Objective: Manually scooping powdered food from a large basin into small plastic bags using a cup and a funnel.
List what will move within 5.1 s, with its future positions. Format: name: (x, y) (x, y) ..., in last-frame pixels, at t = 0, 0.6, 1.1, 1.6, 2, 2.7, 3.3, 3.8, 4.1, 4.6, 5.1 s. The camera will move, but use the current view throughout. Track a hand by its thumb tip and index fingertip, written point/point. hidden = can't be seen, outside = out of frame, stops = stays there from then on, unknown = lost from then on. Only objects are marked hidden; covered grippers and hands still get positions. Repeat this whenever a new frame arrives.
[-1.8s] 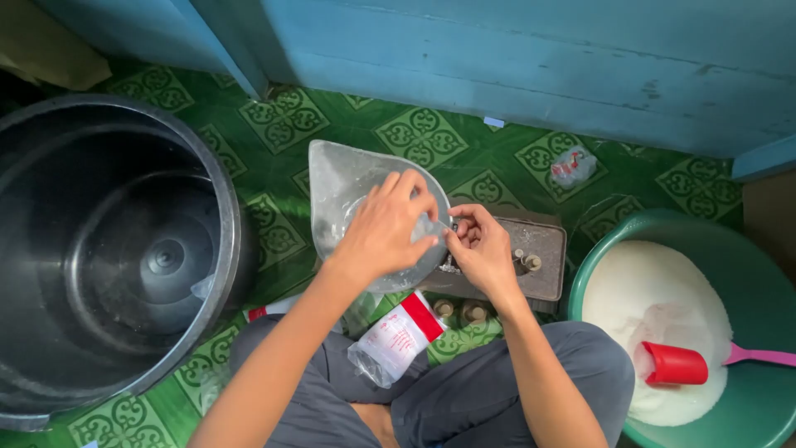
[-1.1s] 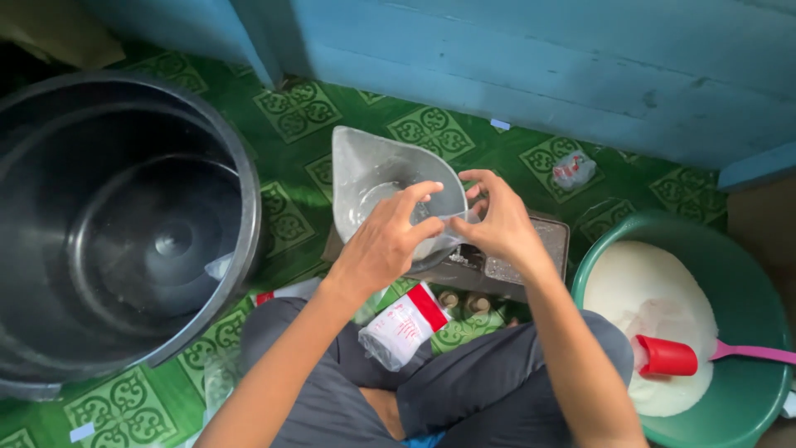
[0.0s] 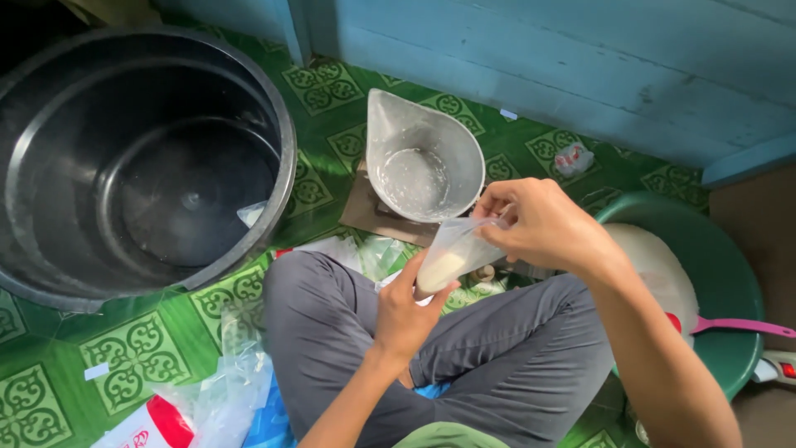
small clear plastic bag of powder: (455, 254) (451, 255) (461, 241) (460, 206) (453, 202) (450, 203) (450, 205) (444, 200) (446, 205) (454, 204) (451, 199)
left hand: (462, 286)/(435, 249) (422, 284)/(425, 240) (441, 257)/(440, 217) (465, 208)/(446, 161) (431, 190)/(437, 156) (449, 191)/(443, 161) (457, 203)/(445, 153) (460, 221)/(455, 196) (460, 216)/(459, 215) (482, 225)/(477, 202) (541, 419)/(539, 363)
right hand: (488, 235)/(484, 230) (482, 228)/(491, 227) (488, 209)/(486, 205) (478, 180)/(479, 174) (468, 180)/(468, 176) (467, 188)/(480, 168) (470, 195)/(474, 174) (472, 186)/(473, 176) (480, 192)/(476, 183) (491, 192)/(496, 182) (598, 229)/(593, 224)

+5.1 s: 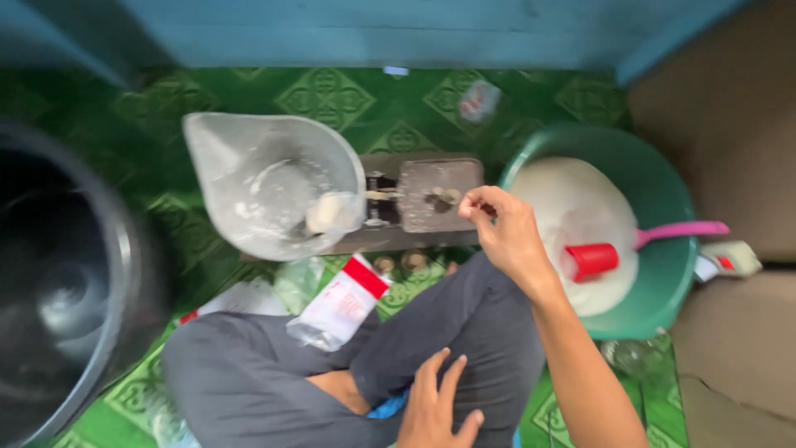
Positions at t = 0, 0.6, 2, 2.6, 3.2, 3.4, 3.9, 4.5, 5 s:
red plastic cup: (591, 261) (600, 258) (631, 254) (592, 195) (359, 187) (346, 188) (335, 187) (328, 187) (325, 186)
left hand: (477, 417)/(462, 360) (489, 440)/(466, 372) (489, 435)/(468, 369) (486, 418)/(461, 357) (391, 362)/(403, 364) stops
right hand: (471, 214)/(464, 209) (599, 263)/(645, 257) (645, 262)/(662, 251) (618, 219)/(628, 185) (351, 223)/(372, 162) (338, 227)/(358, 161) (328, 229)/(341, 161) (321, 228)/(327, 160) (319, 228)/(324, 161)

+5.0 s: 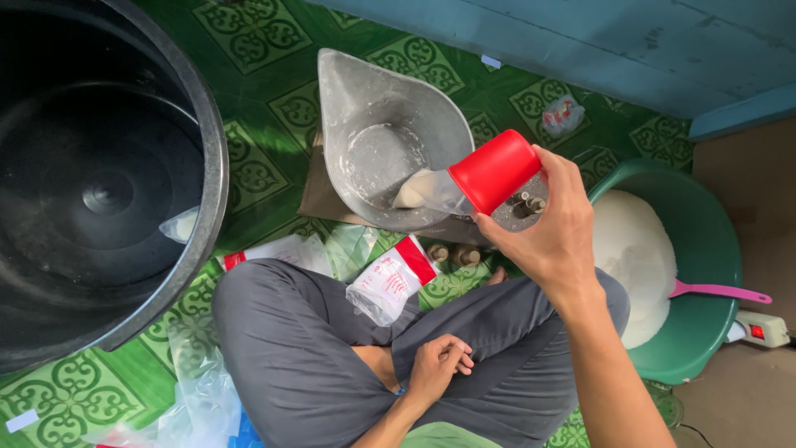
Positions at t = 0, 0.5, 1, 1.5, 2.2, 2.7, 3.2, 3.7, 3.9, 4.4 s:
red plastic cup: (495, 172) (506, 175) (582, 203) (715, 279) (736, 262) (683, 274) (729, 303) (690, 298) (716, 277) (684, 275)
left hand: (460, 349)/(469, 355) (466, 354)/(470, 358) (493, 384)/(483, 356) (487, 387)/(477, 353) (457, 383)/(443, 349) (455, 386)/(438, 350) stops
right hand: (487, 214)/(534, 149) (497, 211)/(545, 158) (597, 228)/(611, 193) (709, 290)/(742, 289) (706, 267)/(769, 267) (662, 292)/(714, 271) (705, 308)/(760, 309) (667, 302)/(709, 300) (686, 285)/(750, 281) (665, 282)/(697, 278)

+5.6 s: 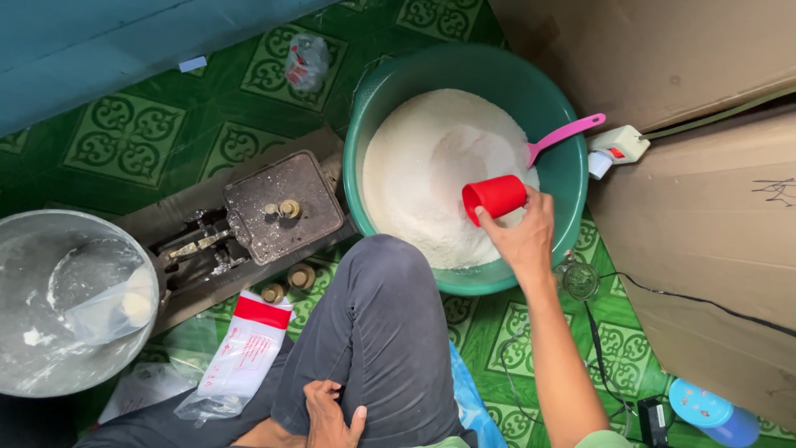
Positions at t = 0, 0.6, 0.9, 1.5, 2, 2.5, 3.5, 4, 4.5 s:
red plastic cup: (494, 198) (483, 202) (492, 199) (494, 191) (388, 224) (134, 332) (31, 362) stops
left hand: (362, 405)/(335, 383) (363, 406)/(335, 385) (362, 407)/(334, 385) (364, 399)/(337, 378) (375, 396)/(349, 378) (327, 432)/(314, 419) (306, 426)/(309, 423) stops
right hand: (481, 212)/(522, 189) (482, 218)/(512, 191) (495, 214)/(518, 190) (508, 201)/(516, 179) (413, 242)/(414, 196) (146, 362)/(158, 296) (68, 400)/(32, 332) (66, 402)/(23, 334) (70, 399)/(22, 334)

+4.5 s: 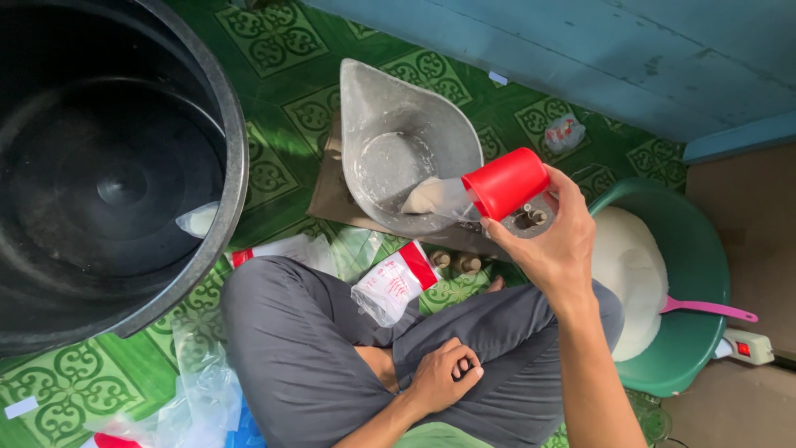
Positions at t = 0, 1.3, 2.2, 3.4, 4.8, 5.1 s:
red plastic cup: (505, 184) (500, 181) (508, 182) (710, 322) (692, 329) (709, 328)
left hand: (477, 371)/(474, 372) (477, 369)/(473, 370) (477, 372)/(473, 365) (506, 447)/(486, 375) (516, 447)/(492, 375) (513, 447)/(491, 375)
right hand: (492, 224)/(543, 169) (489, 223)/(537, 167) (516, 208)/(537, 172) (686, 331)/(738, 332) (697, 342)/(708, 341) (720, 343)/(728, 340)

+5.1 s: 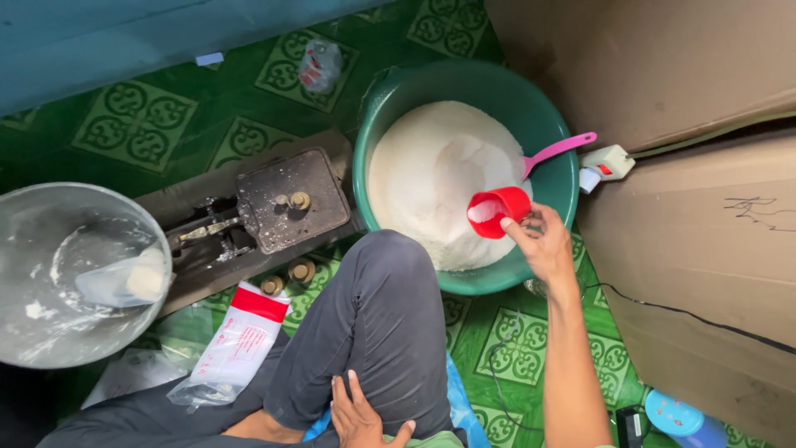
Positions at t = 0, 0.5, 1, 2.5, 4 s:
red plastic cup: (499, 210) (452, 201) (199, 284) (31, 331) (79, 299)
left hand: (413, 419)/(351, 378) (352, 438)/(326, 400) outside outside outside
right hand: (506, 224)/(527, 206) (467, 219)/(486, 186) (208, 307)/(231, 251) (65, 364)/(32, 302) (96, 333)/(101, 270)

